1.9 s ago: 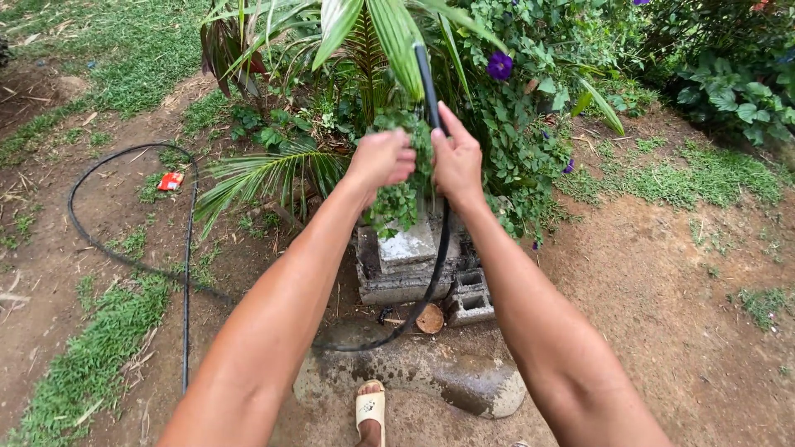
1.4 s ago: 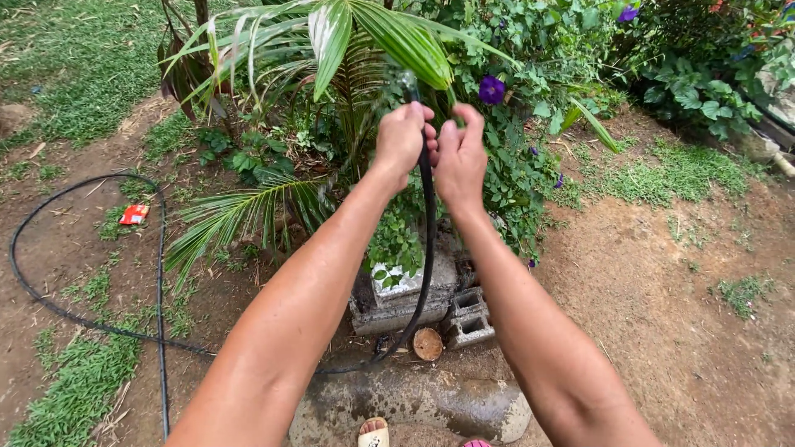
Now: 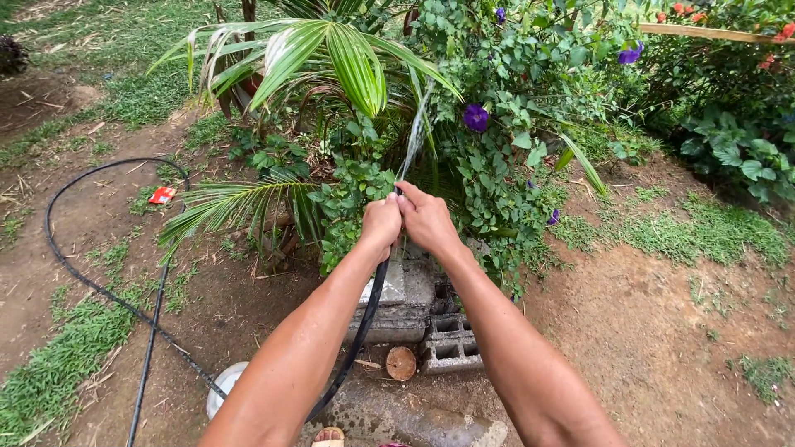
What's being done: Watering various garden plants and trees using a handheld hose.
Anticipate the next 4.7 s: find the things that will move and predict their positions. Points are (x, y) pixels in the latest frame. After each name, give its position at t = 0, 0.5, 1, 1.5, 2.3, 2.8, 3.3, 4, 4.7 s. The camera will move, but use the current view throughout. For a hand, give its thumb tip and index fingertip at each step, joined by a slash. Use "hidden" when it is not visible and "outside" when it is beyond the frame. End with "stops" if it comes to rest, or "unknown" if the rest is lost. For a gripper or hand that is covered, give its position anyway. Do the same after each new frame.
black garden hose: (371, 308) (361, 314) (346, 303) (335, 289) (329, 304) (320, 320) (318, 320) (320, 321) (321, 382)
left hand: (391, 193)/(404, 215) (378, 201)/(389, 223) (355, 200)/(371, 219) (336, 189)/(353, 199) (359, 215)/(368, 231) (348, 235)/(357, 249) (338, 228)/(350, 242) (349, 219)/(359, 235) (345, 271)/(356, 288)
right hand: (399, 196)/(399, 181) (390, 215)/(386, 190) (363, 212)/(357, 188) (329, 225)/(330, 178) (332, 250)/(355, 203) (319, 268)/(341, 221) (323, 266)/(340, 218) (327, 255)/(347, 207) (332, 313)/(347, 261)

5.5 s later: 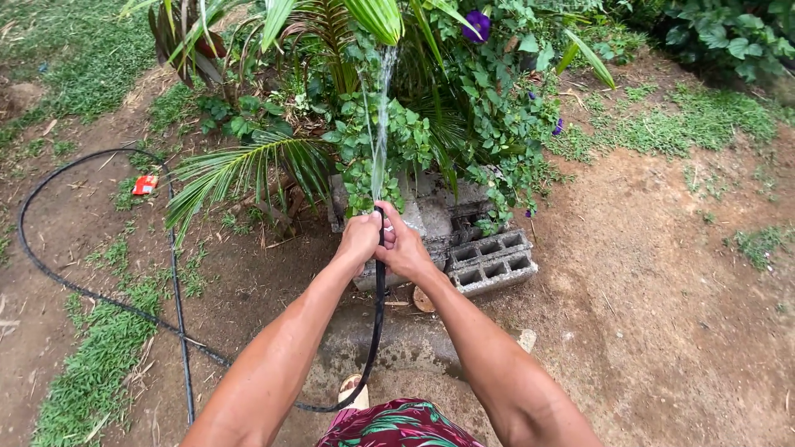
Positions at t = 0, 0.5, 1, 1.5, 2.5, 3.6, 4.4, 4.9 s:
black garden hose: (379, 310) (377, 314) (378, 317) (384, 325) (380, 320) (395, 313) (405, 328) (442, 295)
left hand: (377, 210)/(389, 226) (375, 214)/(387, 231) (378, 217)/(389, 233) (385, 227)/(397, 243) (372, 229)/(385, 244) (396, 218)/(400, 235) (404, 233)/(409, 252) (455, 206)/(453, 230)
right hand: (373, 251)/(377, 200) (372, 255)/(376, 205) (373, 255)/(379, 205) (380, 265)/(385, 216) (372, 266)/(371, 221) (398, 251)/(398, 208) (406, 267)/(408, 223) (454, 234)/(464, 193)

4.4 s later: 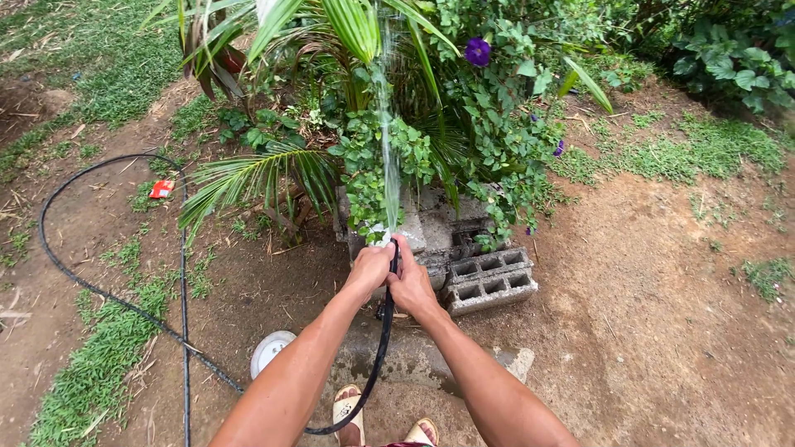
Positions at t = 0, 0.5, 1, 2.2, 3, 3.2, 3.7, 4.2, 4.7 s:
black garden hose: (385, 335) (422, 305) (451, 265) (692, 245) (603, 215) (593, 213) (601, 196) (622, 200) (647, 203)
left hand: (390, 244)/(395, 262) (440, 220)/(438, 243) (472, 175)/(461, 205) (656, 143)/(657, 177) (576, 121)/(576, 154) (565, 120)/(566, 153) (574, 106)/(577, 137) (597, 119)/(599, 145) (617, 121)/(614, 148)
right hand: (389, 276)/(394, 234) (436, 247)/(448, 208) (468, 189)/(476, 164) (661, 155)/(646, 138) (584, 126)/(569, 115) (571, 124)/(556, 114) (585, 111)/(571, 100) (595, 127)/(580, 113) (621, 128)/(604, 116)

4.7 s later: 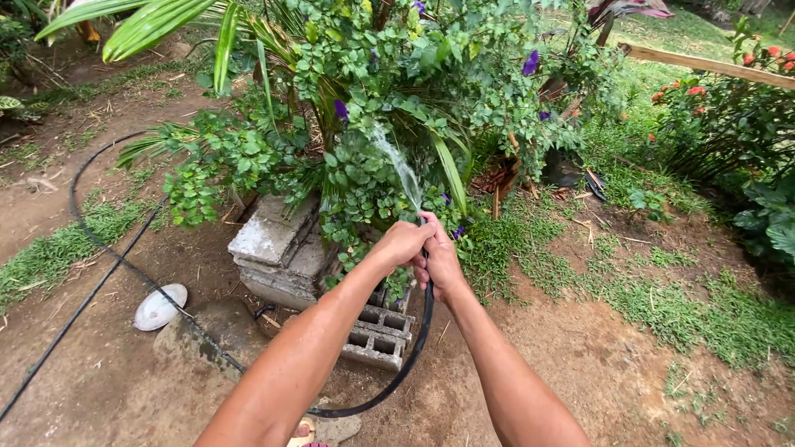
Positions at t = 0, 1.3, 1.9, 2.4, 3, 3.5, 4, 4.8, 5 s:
black garden hose: (425, 325) (407, 335) (381, 339) (389, 339) (411, 341) (429, 332) (435, 326) (412, 318) (409, 315)
left hand: (433, 222)/(427, 251) (411, 227)/(402, 256) (384, 238)/(378, 263) (401, 241)/(392, 267) (424, 243)/(418, 265) (438, 234)/(432, 251) (447, 233)/(444, 250) (431, 224)/(420, 246) (421, 224)/(412, 248)
right hand: (424, 230)/(416, 211) (403, 234)/(397, 215) (376, 242)/(370, 226) (393, 244)/(390, 230) (427, 249)/(425, 236) (450, 246)/(448, 233) (449, 237)/(449, 220) (422, 227)/(415, 213) (413, 227)/(405, 213)

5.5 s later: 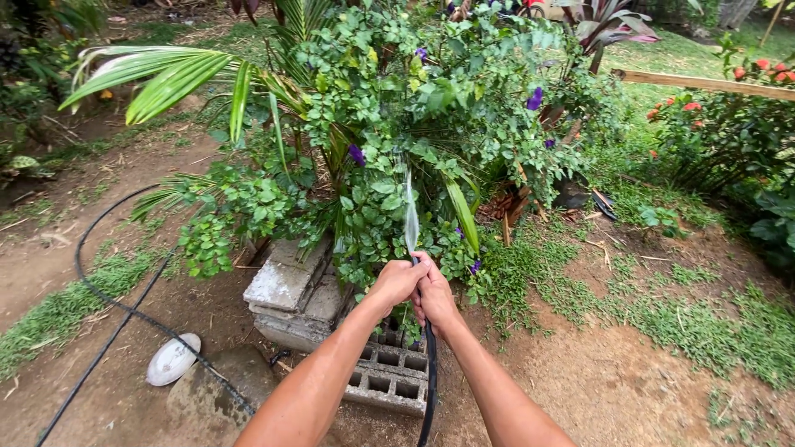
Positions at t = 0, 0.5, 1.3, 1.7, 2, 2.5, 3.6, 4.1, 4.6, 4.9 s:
black garden hose: (432, 363) (418, 365) (437, 357) (449, 353) (473, 356) (500, 348) (460, 277) (419, 279) (416, 297) (435, 304)
left hand: (427, 261)/(422, 287) (405, 263)/(401, 287) (427, 256)/(425, 280) (447, 255)/(445, 273) (480, 261)/(473, 280) (505, 258)/(492, 275) (401, 113)/(390, 131) (419, 152)/(403, 185) (421, 190)/(406, 209) (448, 194)/(430, 213)
right hand: (418, 267)/(409, 253) (397, 272)/(386, 259) (421, 262)/(413, 248) (446, 257)/(442, 240) (476, 260)/(472, 244) (516, 260)/(514, 243) (460, 172)/(452, 158) (407, 167)/(401, 156) (405, 196)/(399, 168) (431, 192)/(425, 173)

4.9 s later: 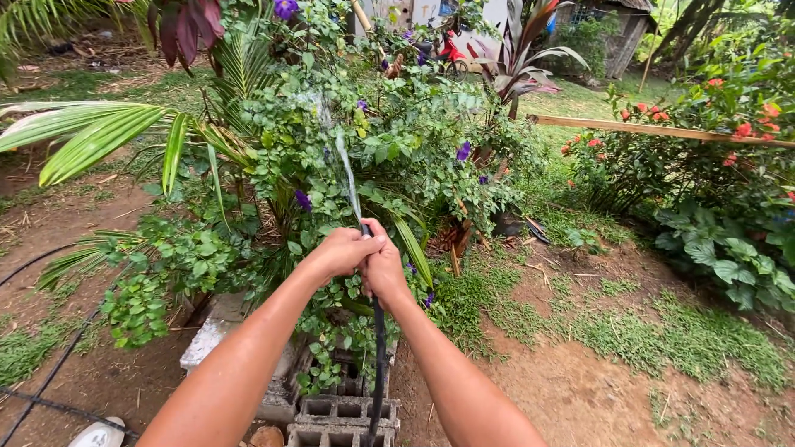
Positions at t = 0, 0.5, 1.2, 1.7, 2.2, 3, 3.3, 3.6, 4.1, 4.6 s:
black garden hose: (380, 348) (398, 364) (352, 361) (357, 362) (374, 361) (406, 353) (410, 354) (412, 362) (407, 373) (414, 374)
left hand: (381, 239)/(366, 259) (410, 263)/(391, 276) (349, 263)/(337, 280) (342, 263)/(329, 283) (360, 262)/(349, 284) (402, 242)/(392, 257) (411, 243)/(398, 263) (415, 261)/(406, 281) (409, 271)/(401, 293) (415, 270)/(411, 292)
right hand: (364, 239)/(357, 222) (397, 260)/(390, 240) (336, 263)/(326, 243) (330, 265)/(314, 246) (353, 257)/(338, 244) (400, 247)/(396, 235) (407, 251)/(399, 239) (412, 259)/(401, 246) (405, 274)/(398, 252) (412, 272)/(407, 256)

